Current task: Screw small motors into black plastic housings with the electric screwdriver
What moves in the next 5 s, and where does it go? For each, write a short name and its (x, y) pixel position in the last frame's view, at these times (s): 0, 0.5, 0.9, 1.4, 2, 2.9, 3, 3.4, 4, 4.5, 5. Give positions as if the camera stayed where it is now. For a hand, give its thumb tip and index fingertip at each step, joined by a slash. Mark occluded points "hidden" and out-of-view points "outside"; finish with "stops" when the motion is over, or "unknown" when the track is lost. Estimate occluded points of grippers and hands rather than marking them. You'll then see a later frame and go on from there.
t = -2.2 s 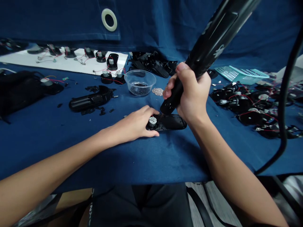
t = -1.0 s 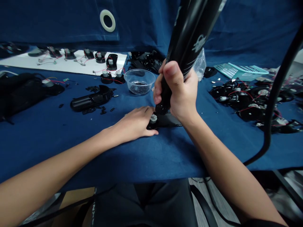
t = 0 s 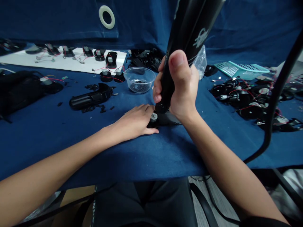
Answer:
black electric screwdriver: (187, 42) (188, 43) (187, 44) (186, 47) (188, 46) (188, 48) (187, 48) (188, 50) (188, 50) (187, 50) (186, 50)
right hand: (172, 53)/(162, 70) (177, 54)/(164, 72) (176, 55)/(163, 72) (176, 61)/(162, 73) (177, 58)/(164, 74) (180, 54)/(164, 74) (180, 54)/(163, 74) (178, 54)/(166, 75) (179, 54)/(165, 74) (182, 53)/(166, 77) (180, 54)/(165, 79)

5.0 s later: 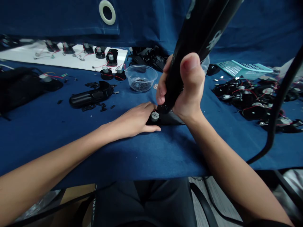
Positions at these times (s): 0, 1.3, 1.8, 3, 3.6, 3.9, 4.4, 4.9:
black electric screwdriver: (197, 43) (192, 86) (177, 98) (180, 91) stops
black plastic housing with fitted motor: (166, 119) (163, 103) (144, 74) (150, 81) (150, 93) (150, 92) (162, 118) (162, 121)
left hand: (161, 129)/(161, 110) (145, 110)/(153, 89) (134, 93)/(132, 63) (145, 94)/(132, 78) (141, 100)/(134, 77) (140, 100)/(134, 76) (150, 114)/(158, 84) (150, 114)/(159, 88)
right hand: (190, 49)/(170, 77) (180, 88)/(182, 98) (176, 91)/(182, 105) (166, 90)/(164, 89) (155, 104)/(153, 104) (155, 105)/(152, 100) (156, 97)/(146, 96) (159, 100)/(148, 95)

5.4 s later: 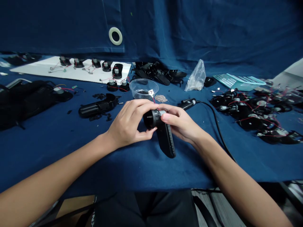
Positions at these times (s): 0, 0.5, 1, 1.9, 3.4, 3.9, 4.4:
black plastic housing with fitted motor: (163, 133) (163, 124) (155, 128) (89, 59) (92, 67) stops
black plastic housing with fitted motor: (117, 71) (117, 71) (117, 71) (117, 71) hidden (121, 64) (121, 61)
left hand: (154, 127)/(161, 106) (158, 129)/(150, 95) (143, 134)/(153, 105) (102, 66)/(91, 63) unknown
right hand: (161, 115)/(153, 110) (154, 124)/(155, 103) (149, 127)/(145, 91) (180, 89)/(174, 89) (175, 97)/(171, 89) (173, 103)/(171, 90) (172, 104)/(170, 91)

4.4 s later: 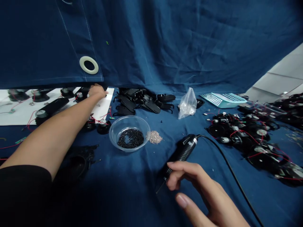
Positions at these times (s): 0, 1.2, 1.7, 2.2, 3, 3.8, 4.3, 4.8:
black plastic housing with fitted motor: (52, 110) (49, 81) hidden hidden (91, 102) stops
left hand: (112, 91)/(97, 86) (63, 90)/(52, 84) unknown
right hand: (180, 190)/(172, 167) (171, 179)/(162, 161) (169, 187)/(159, 167) (169, 181)/(160, 164) (171, 181)/(162, 167) unknown

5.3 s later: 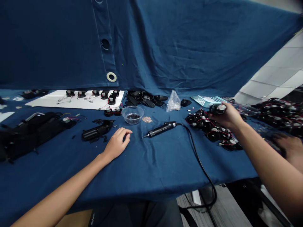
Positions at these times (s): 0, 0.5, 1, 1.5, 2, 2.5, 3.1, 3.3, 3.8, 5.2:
small round motor with red wires: (218, 110) (153, 148) (138, 155) (148, 148) stops
black oblong plastic housing: hidden hidden hidden hidden hidden hidden (149, 103) (149, 103) (148, 102) (124, 150)
left hand: (130, 135)/(133, 135) (158, 160)/(149, 138) (145, 162)/(138, 147) (153, 156)/(148, 144) (133, 151)/(133, 141) (124, 135)/(127, 134) (129, 141)/(131, 140) (129, 140)/(131, 141) (128, 139)/(131, 140) (130, 158)/(130, 138)
right hand: (220, 104)/(216, 105) (155, 137)/(152, 140) (156, 147)/(153, 150) (163, 140)/(162, 145) (164, 142)/(165, 146) (170, 125)/(173, 122) (149, 108)/(152, 103) (148, 107)/(152, 103) (146, 106)/(151, 105) (147, 140)/(149, 130)

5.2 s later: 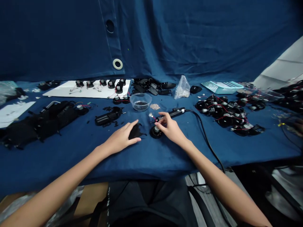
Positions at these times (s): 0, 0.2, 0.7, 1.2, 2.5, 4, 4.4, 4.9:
black electric screwdriver: (171, 114) (171, 114) (171, 114) (171, 114) (171, 114) (169, 115) (171, 110) (179, 110)
small round motor with red wires: (156, 131) (156, 131) (157, 131) (157, 131) (155, 131) (153, 132) (135, 129) (143, 130)
black oblong plastic housing: (134, 132) (139, 131) (141, 132) (145, 130) (147, 131) (145, 142) (144, 131) (152, 132)
left hand: (141, 138)/(139, 121) (146, 138)/(146, 125) (146, 138)/(147, 130) (148, 139)/(149, 131) (150, 139)/(151, 132) (153, 132)/(156, 132) (137, 130)/(133, 129) (148, 130)/(143, 130)
right hand: (156, 123)/(158, 114) (158, 120)/(163, 108) (157, 130)/(155, 125) (154, 132)/(155, 128) (154, 133)/(154, 129) (170, 108)/(173, 117) (172, 105)/(174, 111) (181, 105)/(180, 111)

